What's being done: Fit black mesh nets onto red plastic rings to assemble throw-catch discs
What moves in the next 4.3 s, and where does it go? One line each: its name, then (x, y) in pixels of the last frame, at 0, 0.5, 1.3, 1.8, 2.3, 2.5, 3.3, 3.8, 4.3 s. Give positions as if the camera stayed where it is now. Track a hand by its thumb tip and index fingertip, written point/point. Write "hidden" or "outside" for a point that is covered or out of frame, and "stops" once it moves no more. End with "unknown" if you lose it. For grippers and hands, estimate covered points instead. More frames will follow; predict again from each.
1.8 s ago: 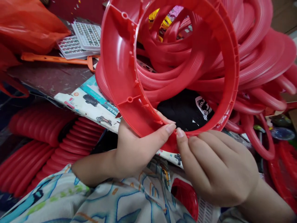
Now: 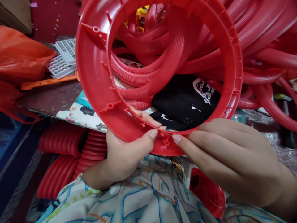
red plastic ring frame: (160, 64) (160, 69) (152, 64) (152, 64) (142, 29) (144, 35) (132, 39) (125, 39) (112, 41)
left hand: (158, 128)/(144, 115) (157, 128)/(148, 117) (155, 126)/(143, 115) (144, 121)/(129, 110) (137, 109)/(132, 99) (148, 107)/(144, 98) (144, 106)/(134, 102) (145, 109)/(136, 103) (147, 112)/(142, 111)
right hand: (192, 147)/(177, 141) (200, 148)/(185, 142) (189, 145)/(183, 140) (186, 142)/(182, 141) (169, 112)/(161, 117) (150, 115)/(146, 116) (159, 118)/(158, 118) (159, 118)/(159, 121) (162, 116)/(172, 132)

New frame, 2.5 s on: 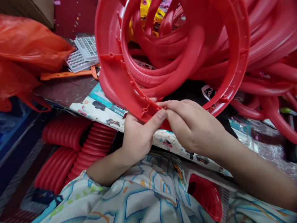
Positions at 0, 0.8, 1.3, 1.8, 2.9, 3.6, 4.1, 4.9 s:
red plastic ring frame: (173, 43) (161, 46) (155, 45) (143, 46) (153, 64) (154, 68) (155, 70) (148, 65)
left hand: (166, 108)/(163, 99) (160, 107)/(153, 102) (160, 110)/(155, 103) (163, 113)/(159, 111) (163, 122)/(158, 116) (160, 123)/(153, 115) (136, 122)/(134, 105) (163, 110)/(154, 104)
right hand: (167, 116)/(159, 116) (173, 120)/(172, 120) (173, 120)/(172, 122) (175, 118)/(184, 134) (186, 120)/(184, 125) (190, 119)/(191, 121) (181, 120)/(182, 126) (172, 121)/(174, 123)

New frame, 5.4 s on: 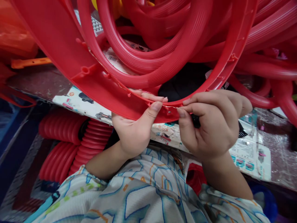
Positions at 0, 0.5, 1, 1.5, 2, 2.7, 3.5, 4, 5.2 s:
red plastic ring frame: (137, 28) (140, 29) (151, 32) (146, 30) (140, 30) (143, 21) (132, 18) (126, 20) (155, 18)
left hand: (161, 101)/(148, 90) (162, 102)/(149, 94) (165, 109)/(152, 97) (161, 109)/(154, 96) (165, 107)/(152, 92) (161, 106)/(152, 98) (160, 104)/(153, 98) (166, 106)/(159, 98) (174, 123)/(171, 101)
right hand: (180, 110)/(184, 112) (177, 110)/(183, 116) (176, 111)/(184, 121) (179, 114)/(183, 114) (169, 129)/(167, 133) (169, 104)/(170, 105) (167, 122)/(171, 114) (171, 124)/(171, 117) (177, 120)/(184, 123)

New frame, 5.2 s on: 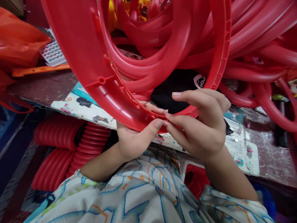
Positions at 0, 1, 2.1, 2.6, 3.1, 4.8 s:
red plastic ring frame: (139, 37) (163, 52) (100, 96) (131, 117) (190, 130) (193, 129)
black mesh net with white logo: (179, 85) (179, 85) (195, 96) (235, 90) outside (189, 170)
left hand: (162, 121)/(155, 101) (138, 114)/(140, 104) (9, 123)/(46, 114) (47, 115)/(93, 117) (172, 116)/(175, 120) (178, 143)/(203, 168)
right hand: (165, 118)/(171, 120) (205, 128)/(209, 113) (197, 107)/(199, 104) outside/(277, 90) unknown

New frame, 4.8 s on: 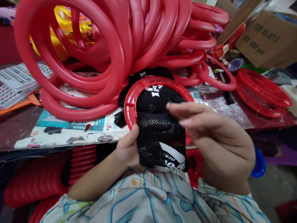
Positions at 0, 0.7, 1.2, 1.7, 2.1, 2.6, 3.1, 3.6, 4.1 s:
black mesh net with white logo: (161, 141) (163, 181) (172, 192) (175, 140) (163, 112) (162, 111) stops
left hand: (138, 122)/(166, 134) (152, 167)/(160, 145) (140, 180)/(165, 177) unknown

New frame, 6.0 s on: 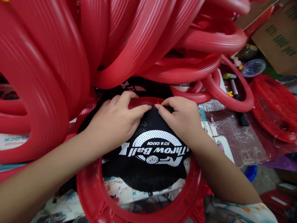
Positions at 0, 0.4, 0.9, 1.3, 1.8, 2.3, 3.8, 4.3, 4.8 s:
red plastic ring frame: (140, 164) (140, 164) (140, 164) (140, 164) (140, 164) (140, 171) (131, 183) (132, 180) (131, 178)
black mesh net with white logo: (149, 150) (150, 149) (151, 149) (151, 149) (150, 150) (150, 153) (143, 174) (143, 178) (142, 174)
left hand: (139, 114)/(149, 105) (139, 114)/(150, 105) (137, 115)/(151, 103) (138, 115)/(151, 103) (137, 116)/(156, 106) (134, 119)/(156, 110) (151, 130)/(144, 133) (152, 126)/(136, 135) (151, 125)/(138, 133)
right hand: (158, 104)/(160, 108) (161, 105)/(161, 108) (169, 107)/(168, 111) (169, 108)/(169, 113) (169, 109)/(169, 113) (165, 111)/(163, 114) (171, 132)/(159, 115) (173, 133)/(161, 140) (170, 129)/(161, 136)

